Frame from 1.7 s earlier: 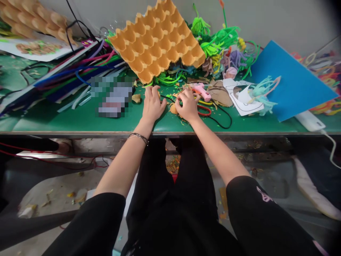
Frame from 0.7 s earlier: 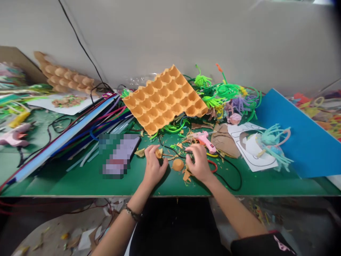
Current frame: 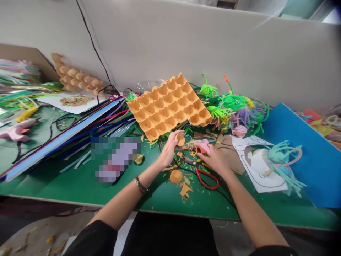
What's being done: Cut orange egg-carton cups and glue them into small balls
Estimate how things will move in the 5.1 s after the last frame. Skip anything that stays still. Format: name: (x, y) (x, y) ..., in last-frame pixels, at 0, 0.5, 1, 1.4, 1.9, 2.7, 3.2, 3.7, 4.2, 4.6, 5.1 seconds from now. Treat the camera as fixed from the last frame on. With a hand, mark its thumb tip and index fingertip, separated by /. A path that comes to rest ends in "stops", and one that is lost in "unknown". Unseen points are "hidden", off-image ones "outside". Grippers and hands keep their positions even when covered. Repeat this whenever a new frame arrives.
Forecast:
orange egg-carton cup: (181, 140) (183, 144) (186, 148) (186, 147) (185, 146) (184, 146) (184, 145) (183, 144) (182, 143) stops
pink hot glue gun: (202, 146) (213, 139) (215, 139) (216, 138) (217, 136) stops
left hand: (175, 138)/(183, 131) (183, 146)/(186, 140) (185, 152)/(187, 141) (184, 151)/(185, 143) (184, 151)/(185, 143) (183, 152)/(184, 141) (182, 151)/(184, 141) (182, 150)/(183, 141) (180, 148)/(182, 140) stops
right hand: (199, 153)/(205, 150) (206, 149)/(215, 139) (209, 149)/(216, 141) (211, 149)/(217, 139) (212, 149)/(218, 138) (213, 149)/(218, 136) stops

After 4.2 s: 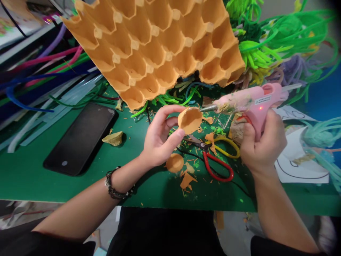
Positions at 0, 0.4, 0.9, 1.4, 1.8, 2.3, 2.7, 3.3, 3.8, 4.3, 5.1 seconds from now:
orange egg-carton cup: (190, 120) (189, 119) (188, 117) (187, 116) (187, 115) (185, 114) (184, 113) (186, 114) (187, 115) (184, 112) (182, 110)
left hand: (185, 131)/(189, 112) (185, 132)/(187, 112) (184, 131)/(185, 110) (183, 133)/(184, 109) (183, 132)/(183, 106) (181, 128)/(181, 105) (180, 128)/(180, 105) (181, 129)/(182, 107) (182, 129)/(183, 108) (177, 126)/(178, 106) (176, 127)/(176, 106)

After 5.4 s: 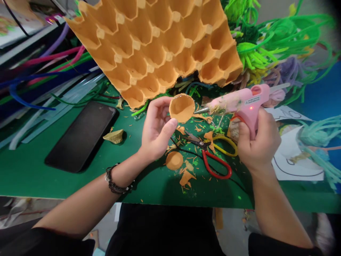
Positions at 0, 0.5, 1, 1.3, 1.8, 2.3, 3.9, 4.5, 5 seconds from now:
orange egg-carton cup: (182, 108) (182, 108) (182, 108) (182, 109) (182, 109) (176, 102) (177, 101) (181, 103) (163, 92)
orange egg-carton cup: (174, 161) (174, 161) (174, 161) (174, 161) (174, 161) (174, 161) (174, 161) (174, 161) (169, 183)
pink hot glue gun: (246, 102) (247, 102) (246, 102) (247, 101) (246, 101) (245, 104) (238, 114) stops
left hand: (175, 123)/(175, 102) (175, 121)/(173, 102) (174, 119)/(174, 102) (175, 121)/(174, 103) (175, 119)/(173, 103) (170, 105)/(170, 101) (172, 106)/(171, 102) (175, 110)/(174, 103) (162, 99)/(153, 86)
right hand: (240, 124)/(249, 105) (236, 125)/(251, 105) (238, 125)/(251, 105) (238, 125)/(251, 104) (238, 123)/(249, 105) (230, 122)/(252, 106) unknown

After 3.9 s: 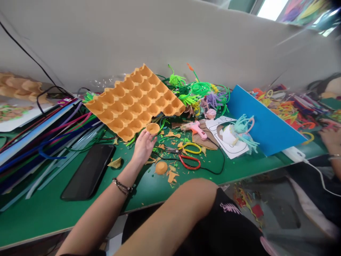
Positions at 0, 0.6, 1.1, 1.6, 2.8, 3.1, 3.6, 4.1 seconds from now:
orange egg-carton cup: (153, 129) (156, 129) (145, 126) (156, 131) (170, 142) stops
orange egg-carton cup: (161, 168) (161, 168) (159, 170) (173, 154) (182, 142) stops
left hand: (151, 131)/(150, 130) (153, 133)/(152, 130) (145, 130)/(139, 125) (160, 138)/(151, 128) (174, 150)/(170, 137) (174, 149)/(170, 137) (176, 152)/(171, 137) (171, 148)/(169, 137)

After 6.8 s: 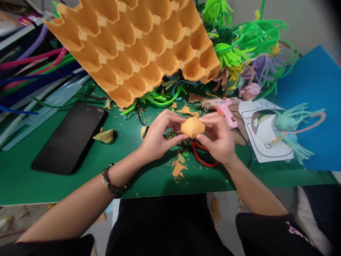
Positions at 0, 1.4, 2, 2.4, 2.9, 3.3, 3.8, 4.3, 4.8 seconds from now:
left hand: (190, 138)/(188, 124) (189, 137)/(191, 121) (190, 138)/(190, 123) (190, 140)/(190, 121) (190, 140)/(190, 121) (190, 142)/(190, 122) (190, 142)/(191, 123) (185, 125)/(189, 114) (192, 138)/(193, 114)
right hand: (196, 136)/(199, 122) (198, 138)/(201, 122) (198, 136)/(197, 122) (198, 136)/(197, 121) (194, 137)/(194, 121) (195, 138)/(195, 122) (194, 140)/(195, 124) (195, 133)/(196, 116) (198, 128)/(199, 121)

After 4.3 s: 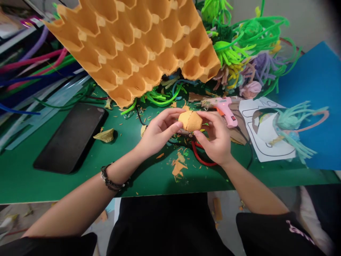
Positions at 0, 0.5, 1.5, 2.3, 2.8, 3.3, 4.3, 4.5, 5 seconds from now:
orange egg-carton cup: (185, 120) (188, 120) (181, 133) (181, 138) (187, 130) (185, 127) (187, 128) (189, 125) (187, 126)
orange egg-carton cup: (196, 122) (198, 123) (190, 133) (189, 138) (197, 129) (197, 126) (200, 128) (200, 126) (196, 125)
left hand: (183, 124)/(188, 113) (191, 137)/(192, 113) (188, 144)/(188, 123) (190, 150)/(190, 130) (195, 148)/(186, 110) (194, 141)/(184, 122) (192, 151)/(191, 118) (193, 154)/(194, 114) (191, 146)/(190, 114)
right hand: (193, 132)/(195, 115) (197, 126)/(198, 119) (189, 145)/(187, 119) (188, 153)/(181, 127) (202, 120)/(190, 120) (203, 123)/(197, 113) (195, 136)/(192, 118) (198, 130)/(195, 118) (197, 127)/(196, 123)

